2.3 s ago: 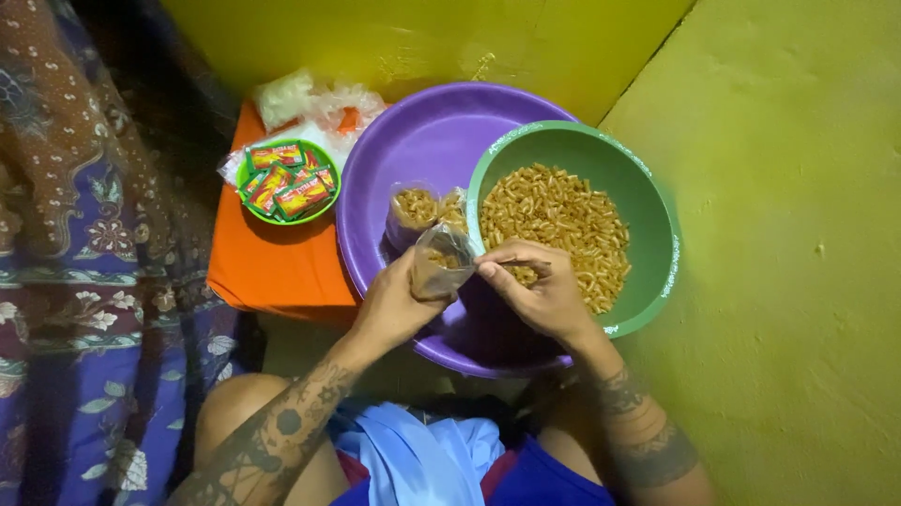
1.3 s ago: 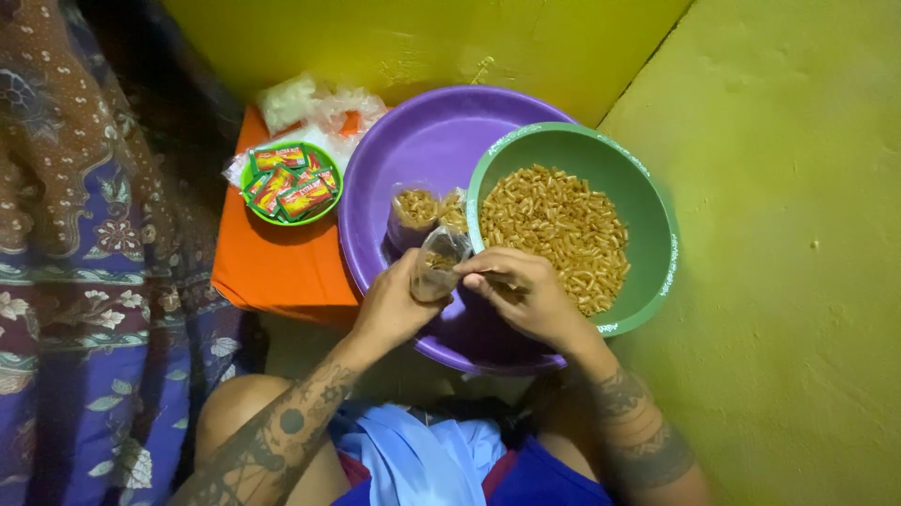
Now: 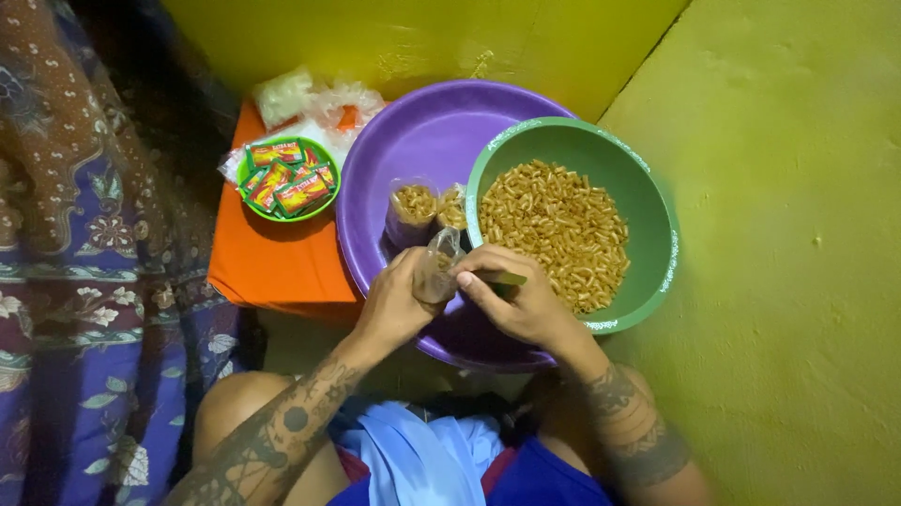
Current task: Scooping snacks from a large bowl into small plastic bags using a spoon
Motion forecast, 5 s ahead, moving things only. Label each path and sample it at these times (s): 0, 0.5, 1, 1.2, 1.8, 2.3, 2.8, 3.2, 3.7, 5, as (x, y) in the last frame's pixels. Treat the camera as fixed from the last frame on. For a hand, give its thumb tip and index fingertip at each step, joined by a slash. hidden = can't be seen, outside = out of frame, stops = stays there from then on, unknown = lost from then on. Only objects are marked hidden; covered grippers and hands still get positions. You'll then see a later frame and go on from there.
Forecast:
metal spoon: (486, 275) (492, 275) (493, 276) (480, 283) (478, 286) (482, 286) (470, 302) (481, 286) (477, 287) (501, 313)
left hand: (450, 299)/(438, 266) (451, 298)/(439, 266) (444, 302)/(441, 264) (445, 299)/(443, 262) (440, 303)/(438, 264) (436, 299)/(445, 258) (439, 301)/(447, 252) (434, 286)/(430, 265) (428, 275)/(427, 271) (451, 342)/(443, 263)
right hand: (462, 278)/(454, 278) (468, 273)/(460, 272) (471, 274)/(462, 270) (457, 283)/(448, 282) (455, 287)/(445, 282) (457, 281)/(443, 273) (447, 303)/(440, 296) (460, 284)/(447, 275) (459, 288)/(447, 280) (460, 295)/(447, 288)

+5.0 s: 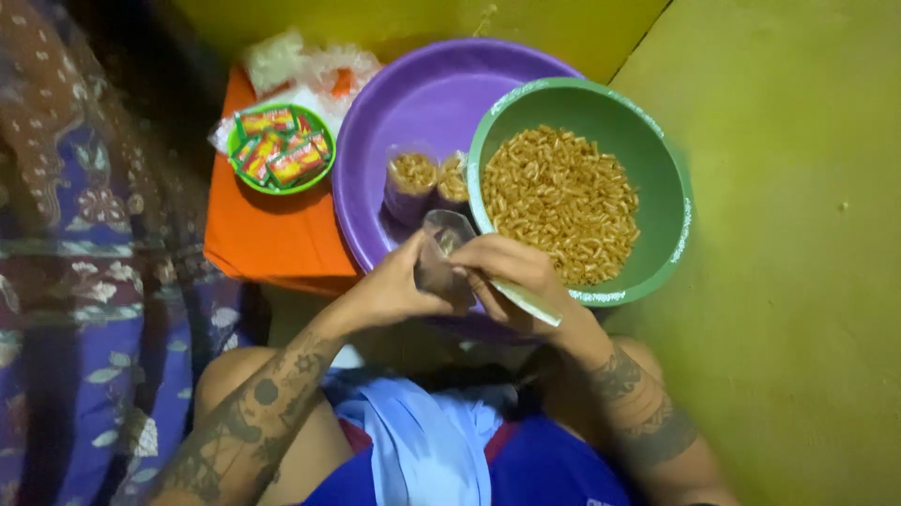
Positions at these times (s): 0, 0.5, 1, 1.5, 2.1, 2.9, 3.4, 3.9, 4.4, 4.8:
small clear plastic snack bag: (443, 253) (411, 238) (416, 234) (435, 233) (448, 251) (445, 256) stops
metal spoon: (504, 290) (595, 181) (589, 189) (584, 184) (505, 236) (478, 265) (472, 278) (467, 291) (474, 284) (479, 282)
left hand: (453, 319)/(446, 239) (452, 264)/(429, 226) (454, 273)/(426, 224) (456, 277)/(439, 232) (460, 284)/(443, 244) (451, 285)/(447, 245) (441, 284)/(446, 250) (436, 295)/(441, 243) (431, 301)/(440, 237) (428, 297)/(434, 255)
right hand: (461, 271)/(448, 264) (596, 170)/(582, 177) (572, 201)/(567, 208) (571, 188)/(570, 201) (483, 232)/(477, 232) (464, 261)/(451, 255) (468, 272)/(449, 267) (454, 291)/(440, 283) (456, 286)/(440, 279) (452, 282)/(439, 276)

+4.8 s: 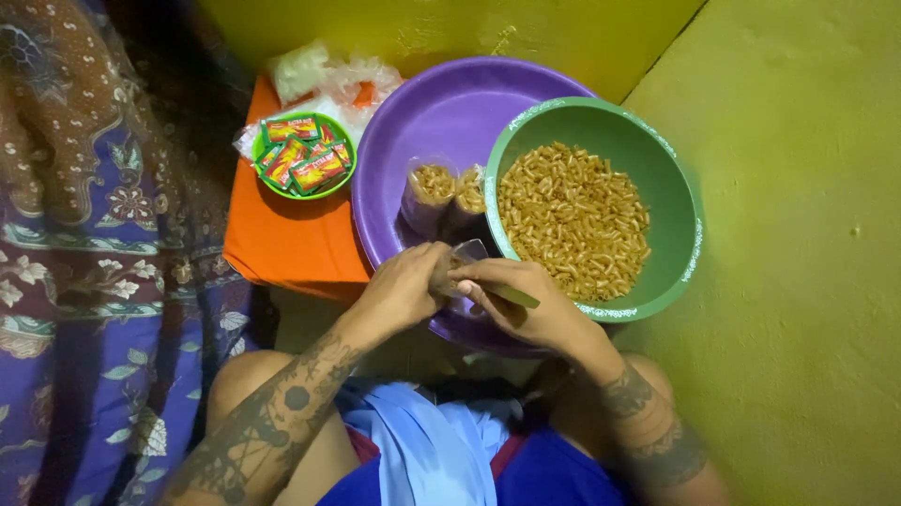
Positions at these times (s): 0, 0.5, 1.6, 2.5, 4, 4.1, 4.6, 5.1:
small clear plastic snack bag: (453, 267) (455, 274) (457, 273) (449, 273) (454, 275) (458, 276) (470, 282) (348, 183)
metal spoon: (493, 288) (485, 295) (480, 295) (489, 295) (512, 304) (523, 307) (524, 285) (607, 195)
left hand: (439, 303)/(445, 262) (441, 305)/(449, 253) (442, 301)/(455, 254) (433, 264)/(435, 260) (477, 316)/(474, 257) (483, 319)/(482, 265) (481, 322)/(487, 265) (404, 225)/(364, 186)
right hand: (466, 287)/(454, 281) (470, 298)/(448, 289) (465, 294)/(446, 281) (467, 285)/(452, 279) (474, 291)/(462, 278) (482, 287)/(468, 281) (506, 277)/(492, 266) (613, 188)/(607, 216)

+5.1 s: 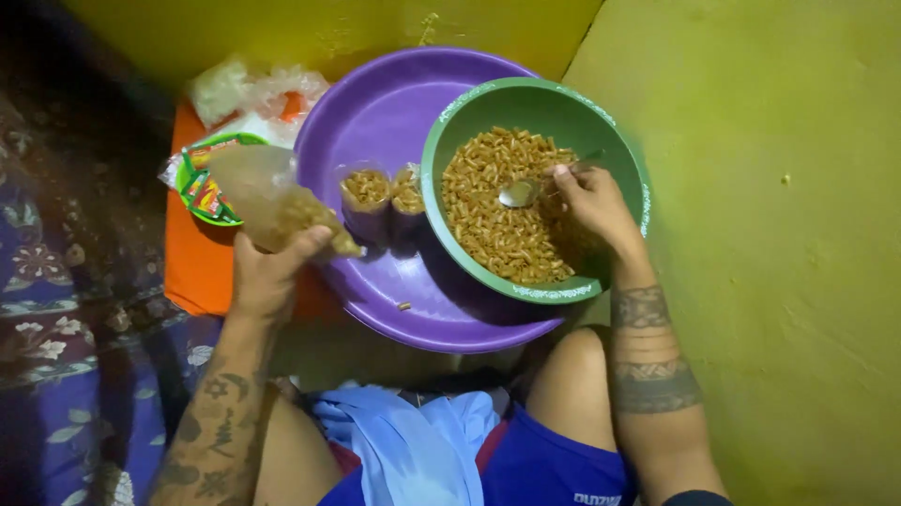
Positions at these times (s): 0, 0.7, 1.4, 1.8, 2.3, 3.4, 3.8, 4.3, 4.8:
small clear plastic snack bag: (279, 201) (371, 235) (409, 253) (401, 256) (402, 258) (415, 291) (404, 266) (408, 260) (416, 270)
metal spoon: (549, 179) (547, 187) (468, 219) (447, 252) (453, 246) (451, 263) (449, 262) (465, 250) (460, 259)
left hand: (343, 236)/(300, 202) (415, 273)/(387, 238) (425, 296)/(407, 260) (423, 296)/(406, 255) (420, 303)/(408, 256) (426, 335)/(431, 288) (429, 306)/(417, 257) (427, 298)/(416, 253) (427, 309)/(418, 257)
right hand: (553, 171)/(553, 199) (556, 167)/(546, 188) (474, 218)/(458, 213) (426, 256)/(415, 251) (432, 247)/(419, 248) (419, 265)/(412, 272) (417, 259)/(404, 258) (439, 247)/(423, 243) (434, 253)/(418, 253)

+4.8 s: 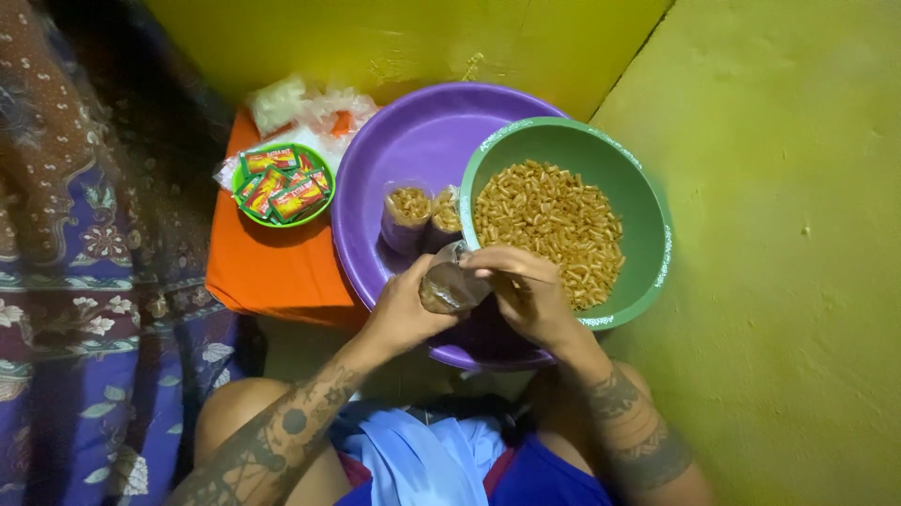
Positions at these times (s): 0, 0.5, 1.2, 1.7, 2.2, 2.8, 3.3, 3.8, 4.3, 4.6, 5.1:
small clear plastic snack bag: (452, 281) (437, 275) (440, 276) (438, 271) (435, 264) (440, 263) (440, 276) (439, 275) (435, 269) (443, 276) (449, 287)
metal spoon: (500, 274) (471, 286) (487, 270) (483, 275) (502, 275) (505, 262) (478, 276) (474, 286) (494, 280) (485, 275) (495, 277)
left hand: (456, 320)/(452, 269) (448, 311)/(441, 269) (452, 310)/(442, 267) (454, 303)/(440, 263) (454, 299)/(438, 261) (452, 297)/(437, 258) (453, 310)/(446, 264) (448, 306)/(443, 261) (450, 298)/(441, 255) (455, 310)/(449, 261) (459, 329)/(451, 277)
right hand: (475, 266)/(460, 265) (455, 280)/(443, 276) (463, 272)/(451, 263) (454, 271)/(443, 265) (475, 263)/(461, 261) (488, 256)/(473, 251) (458, 279)/(447, 276) (455, 279)/(443, 277) (467, 270)/(454, 267) (459, 282)/(449, 277) (476, 274)/(461, 275)

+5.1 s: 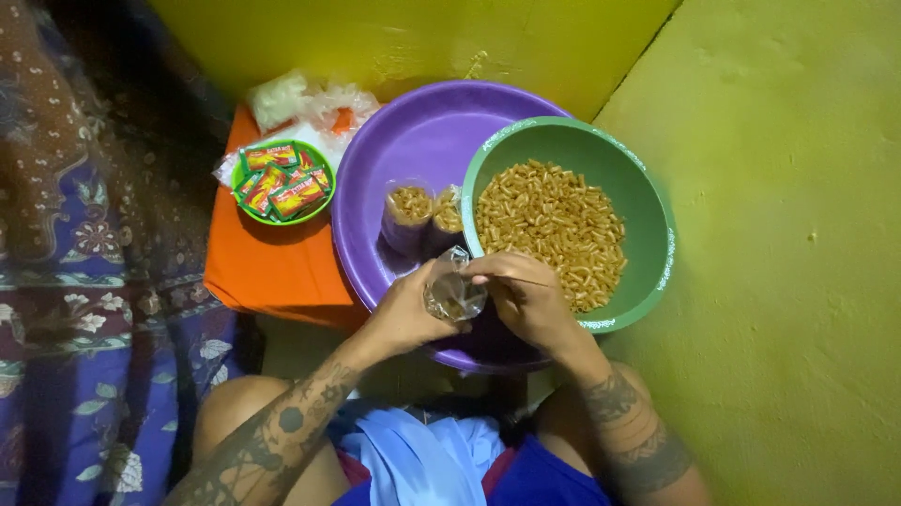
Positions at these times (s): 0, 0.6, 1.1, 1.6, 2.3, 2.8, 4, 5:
metal spoon: (500, 277) (500, 276) (487, 283) (490, 284) (484, 289) (494, 287) (494, 275) (494, 267)
left hand: (462, 329)/(455, 277) (455, 311)/(448, 272) (465, 330)/(455, 279) (453, 321)/(456, 280) (465, 317)/(460, 276) (467, 317)/(462, 270) (464, 319)/(461, 273) (446, 301)/(444, 266)
right hand: (480, 273)/(465, 275) (483, 270)/(467, 270) (476, 279)/(456, 283) (461, 281)/(447, 280) (463, 292)/(452, 289) (478, 280)/(459, 279) (487, 268)/(466, 270) (485, 273)/(473, 271)

